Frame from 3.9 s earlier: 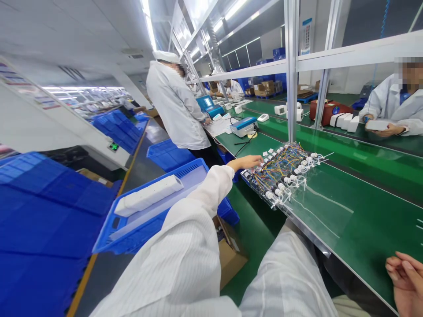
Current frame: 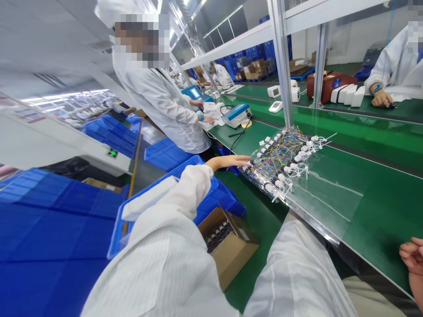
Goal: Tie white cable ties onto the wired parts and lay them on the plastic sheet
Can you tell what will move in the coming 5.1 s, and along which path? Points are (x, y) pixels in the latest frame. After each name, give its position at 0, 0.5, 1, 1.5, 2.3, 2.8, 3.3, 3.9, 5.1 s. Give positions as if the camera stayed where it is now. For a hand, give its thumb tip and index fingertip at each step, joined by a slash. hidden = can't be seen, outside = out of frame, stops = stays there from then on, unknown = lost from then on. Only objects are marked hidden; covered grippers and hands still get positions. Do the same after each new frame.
left hand: (247, 165)/(252, 159) (255, 166)/(256, 162) (256, 156)/(256, 155) (258, 160)/(257, 158) (251, 147)/(252, 143) (251, 132)/(251, 127) (258, 136)/(259, 131) (248, 137)/(248, 134) (261, 146)/(266, 143)
right hand: (414, 249)/(416, 243) (412, 247)/(414, 241) (414, 249)/(415, 243) (415, 249)/(414, 244) (418, 250)/(415, 244) (418, 250)/(414, 245) (421, 250)/(412, 243) (417, 249)/(412, 242) (279, 161)/(278, 155)

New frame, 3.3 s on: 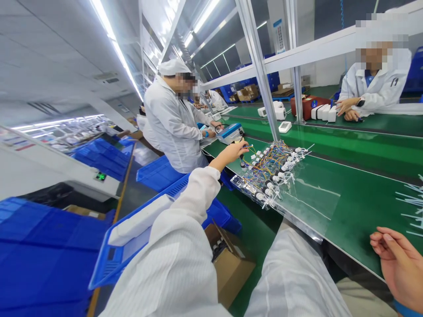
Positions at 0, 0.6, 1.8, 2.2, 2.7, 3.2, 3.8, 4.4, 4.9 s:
black and white wired pump: (243, 164) (233, 164) (242, 168) (241, 167) (236, 150) (230, 138) (224, 125) (210, 99) (250, 97)
left hand: (247, 150)/(248, 146) (238, 152)/(239, 149) (250, 159)/(255, 156) (248, 156)/(254, 154) (240, 134)/(244, 130) (229, 113)/(232, 111) (226, 100)/(229, 97) (222, 63)/(219, 66) (252, 41)/(256, 40)
right hand: (381, 234)/(378, 231) (380, 234)/(379, 230) (266, 171)/(265, 166) (266, 170)/(269, 162) (265, 165)/(265, 162) (287, 178)/(287, 176) (335, 197)/(331, 194) (331, 207)/(326, 203) (333, 205)/(326, 203)

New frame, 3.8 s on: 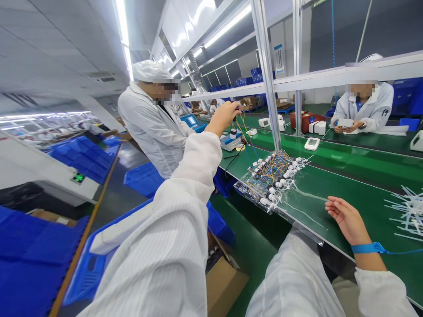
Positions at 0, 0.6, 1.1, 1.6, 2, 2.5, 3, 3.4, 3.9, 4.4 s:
black and white wired pump: (233, 134) (227, 111) (265, 113) (324, 191) (318, 191) (320, 185) stops
black and white wired pump: hidden hidden (264, 85) (320, 172) (313, 179) (307, 185) (308, 188) (307, 191) stops
left hand: (239, 113)/(241, 110) (242, 84)/(238, 86) (273, 74)/(276, 73) (329, 162)/(331, 160) (315, 178)/(315, 174) (312, 179)/(313, 174) (317, 182)/(316, 178) (328, 200)/(332, 202) (317, 202)/(326, 199) (323, 211)/(326, 209)
right hand: (333, 201)/(329, 198) (330, 210)/(325, 208) (331, 208)/(324, 207) (354, 208)/(351, 202) (361, 198)/(359, 195) (367, 194)/(362, 191) (360, 201)/(354, 196) (356, 205)/(349, 200) (355, 203)/(348, 199) (348, 207)/(347, 203)

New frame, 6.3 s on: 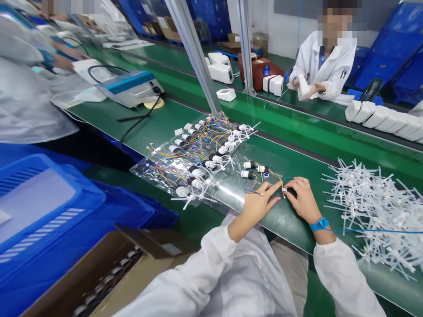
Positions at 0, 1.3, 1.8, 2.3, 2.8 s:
left hand: (278, 198)/(281, 183) (278, 197)/(280, 188) (275, 191)/(277, 185) (270, 185)/(272, 180) (265, 182)/(267, 175)
right hand: (285, 190)/(284, 190) (277, 196)/(278, 193) (285, 191)/(284, 190) (288, 190)/(286, 187) (298, 188)/(295, 182)

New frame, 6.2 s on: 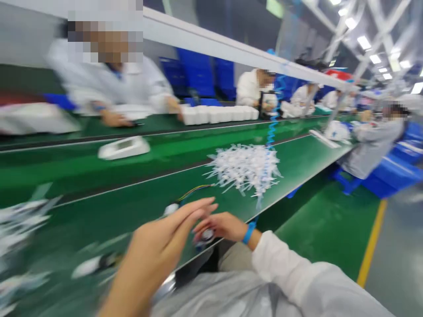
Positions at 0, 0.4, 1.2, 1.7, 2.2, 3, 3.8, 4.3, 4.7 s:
black and white wired pump: (206, 236) (208, 235) (201, 227) (206, 220) (210, 219) (204, 219) (204, 221) (196, 221) (194, 230)
white cable tie: hidden hidden hidden hidden (240, 179) (239, 181) (223, 204) (220, 209) (211, 211)
left hand: (200, 211)/(211, 203) (166, 202)/(182, 204) (134, 229)/(146, 224) (209, 226)/(209, 216) (207, 226)/(207, 218) (201, 225)/(202, 215) (210, 224)/(208, 216) (200, 224)/(202, 213) (201, 224)/(204, 219)
right hand: (202, 221)/(191, 233) (202, 218)/(192, 231) (194, 240)/(196, 232) (205, 228)/(196, 214) (235, 183)/(237, 176) (238, 182)/(239, 180) (220, 202)/(218, 201) (216, 209)/(216, 205) (209, 213)/(208, 205)

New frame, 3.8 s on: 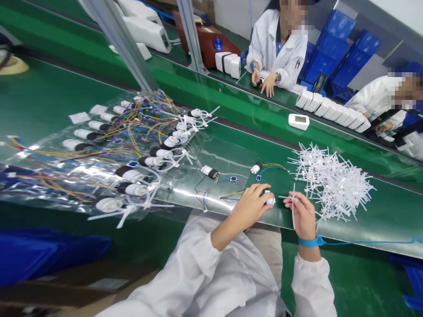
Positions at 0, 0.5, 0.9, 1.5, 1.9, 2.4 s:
black and white wired pump: (269, 199) (268, 197) (262, 202) (259, 198) (259, 197) (262, 195)
white cable tie: (293, 201) (288, 203) (282, 199) (274, 187) (270, 182) (284, 190)
left hand: (271, 205)/(274, 198) (269, 201)/(275, 194) (269, 202)/(272, 200) (262, 188)/(266, 193) (261, 191)/(266, 192) (264, 197)/(270, 188)
right hand: (293, 198)/(290, 195) (287, 202)/(286, 196) (282, 200)/(281, 190) (263, 209)/(260, 197) (265, 194)/(262, 187) (276, 193)/(275, 192)

